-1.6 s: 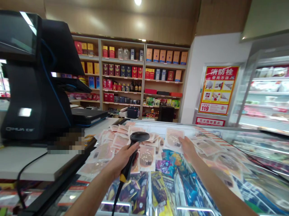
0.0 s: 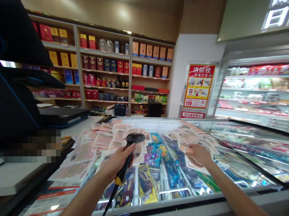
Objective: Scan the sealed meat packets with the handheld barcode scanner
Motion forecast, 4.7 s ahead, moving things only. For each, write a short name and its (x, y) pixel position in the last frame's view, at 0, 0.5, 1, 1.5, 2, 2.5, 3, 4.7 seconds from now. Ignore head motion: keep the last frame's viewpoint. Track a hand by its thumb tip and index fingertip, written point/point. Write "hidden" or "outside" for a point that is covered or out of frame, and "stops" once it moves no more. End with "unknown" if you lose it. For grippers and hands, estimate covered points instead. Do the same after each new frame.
black and yellow handheld barcode scanner: (130, 150) (134, 149) (132, 149) (137, 149) (141, 147) (144, 149) (145, 150) (94, 142)
sealed clear meat packet: (196, 160) (186, 155) (177, 154) (164, 133) (165, 134) (167, 135) (167, 135) (130, 136)
left hand: (135, 144)/(135, 152) (138, 143)/(139, 153) (136, 143)/(136, 152) (141, 142)/(140, 151) (146, 142)/(145, 151) (149, 146)/(147, 155) (151, 146)/(148, 156) (101, 135)/(101, 142)
right hand: (186, 152)/(188, 148) (178, 146)/(178, 144) (179, 151)/(183, 151) (171, 132)/(171, 134) (172, 132)/(170, 134) (173, 133)/(172, 136) (173, 133)/(171, 135) (143, 130)/(142, 130)

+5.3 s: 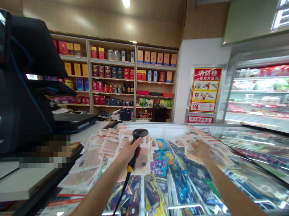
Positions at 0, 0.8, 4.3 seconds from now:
black and yellow handheld barcode scanner: (136, 145) (144, 147) (93, 153)
sealed clear meat packet: (190, 144) (186, 140) (131, 143)
left hand: (141, 138)/(140, 146) (148, 141)/(148, 151) (100, 143)/(101, 151)

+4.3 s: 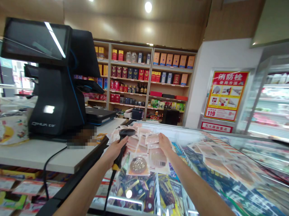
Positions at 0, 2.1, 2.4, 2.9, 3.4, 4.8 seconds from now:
black and yellow handheld barcode scanner: (123, 144) (177, 153) (162, 145) (143, 146) (147, 147) (176, 152)
sealed clear meat packet: hidden (198, 142) (192, 143) (178, 148) stops
left hand: (129, 137)/(128, 144) (180, 148)/(179, 157) (167, 141)/(165, 149) (149, 140)/(147, 147) (152, 140)/(151, 148) (181, 148)/(180, 156)
right hand: (159, 134)/(157, 135) (202, 145)/(200, 145) (196, 145)/(193, 146) (180, 148)/(179, 151) (190, 149)/(190, 150) (203, 144)/(203, 141)

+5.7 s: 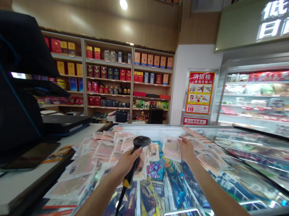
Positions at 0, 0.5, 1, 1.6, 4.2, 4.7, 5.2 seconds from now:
black and yellow handheld barcode scanner: (137, 154) (118, 158) (115, 157) (131, 147) (134, 148) (135, 147) (132, 145)
sealed clear meat packet: (160, 153) (152, 155) (153, 158) (155, 153) hidden (152, 148) (144, 144)
left hand: (142, 148)/(141, 158) (123, 151)/(124, 160) (121, 149)/(121, 158) (136, 140)/(136, 149) (139, 142)/(138, 151) (140, 142)/(138, 150) (137, 141)/(136, 148)

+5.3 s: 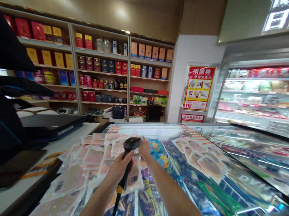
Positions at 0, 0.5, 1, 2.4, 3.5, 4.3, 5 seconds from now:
black and yellow handheld barcode scanner: (128, 156) (133, 159) (144, 160) (141, 160) (126, 161) (133, 162) (137, 160)
sealed clear meat packet: (142, 153) (145, 158) hidden hidden hidden hidden hidden
sealed clear meat packet: hidden hidden hidden (172, 146) (159, 152) (148, 159) (148, 159)
left hand: (134, 151)/(133, 159) (139, 155)/(138, 164) (149, 154)/(148, 163) (145, 153)/(147, 161) (131, 152)/(131, 160) (139, 154)/(137, 163) (142, 153)/(143, 161)
right hand: (139, 141)/(140, 138) (179, 149)/(181, 143) (180, 157)/(183, 150) (175, 147)/(174, 146) (163, 151)/(162, 149) (173, 153)/(177, 148) (179, 154)/(184, 148)

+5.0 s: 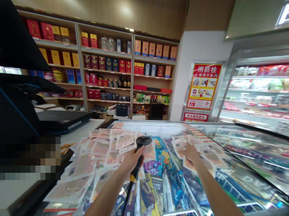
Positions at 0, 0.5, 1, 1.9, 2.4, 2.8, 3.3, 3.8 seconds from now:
black and yellow handheld barcode scanner: (140, 152) (142, 152) (149, 157) (126, 156) (127, 159) (132, 159) (139, 152) (146, 150)
sealed clear meat packet: (181, 147) (176, 140) (172, 143) (151, 154) (150, 158) (151, 159) stops
left hand: (144, 146)/(145, 154) (146, 148)/(147, 155) (153, 153)/(154, 162) (131, 149)/(131, 157) (132, 152)/(133, 162) (139, 153)/(138, 162) (144, 146)/(144, 155) (150, 145)/(151, 152)
right hand: (180, 151)/(185, 145) (180, 140)/(180, 139) (176, 142)/(175, 140) (156, 150)/(156, 146) (152, 156)/(157, 143) unknown

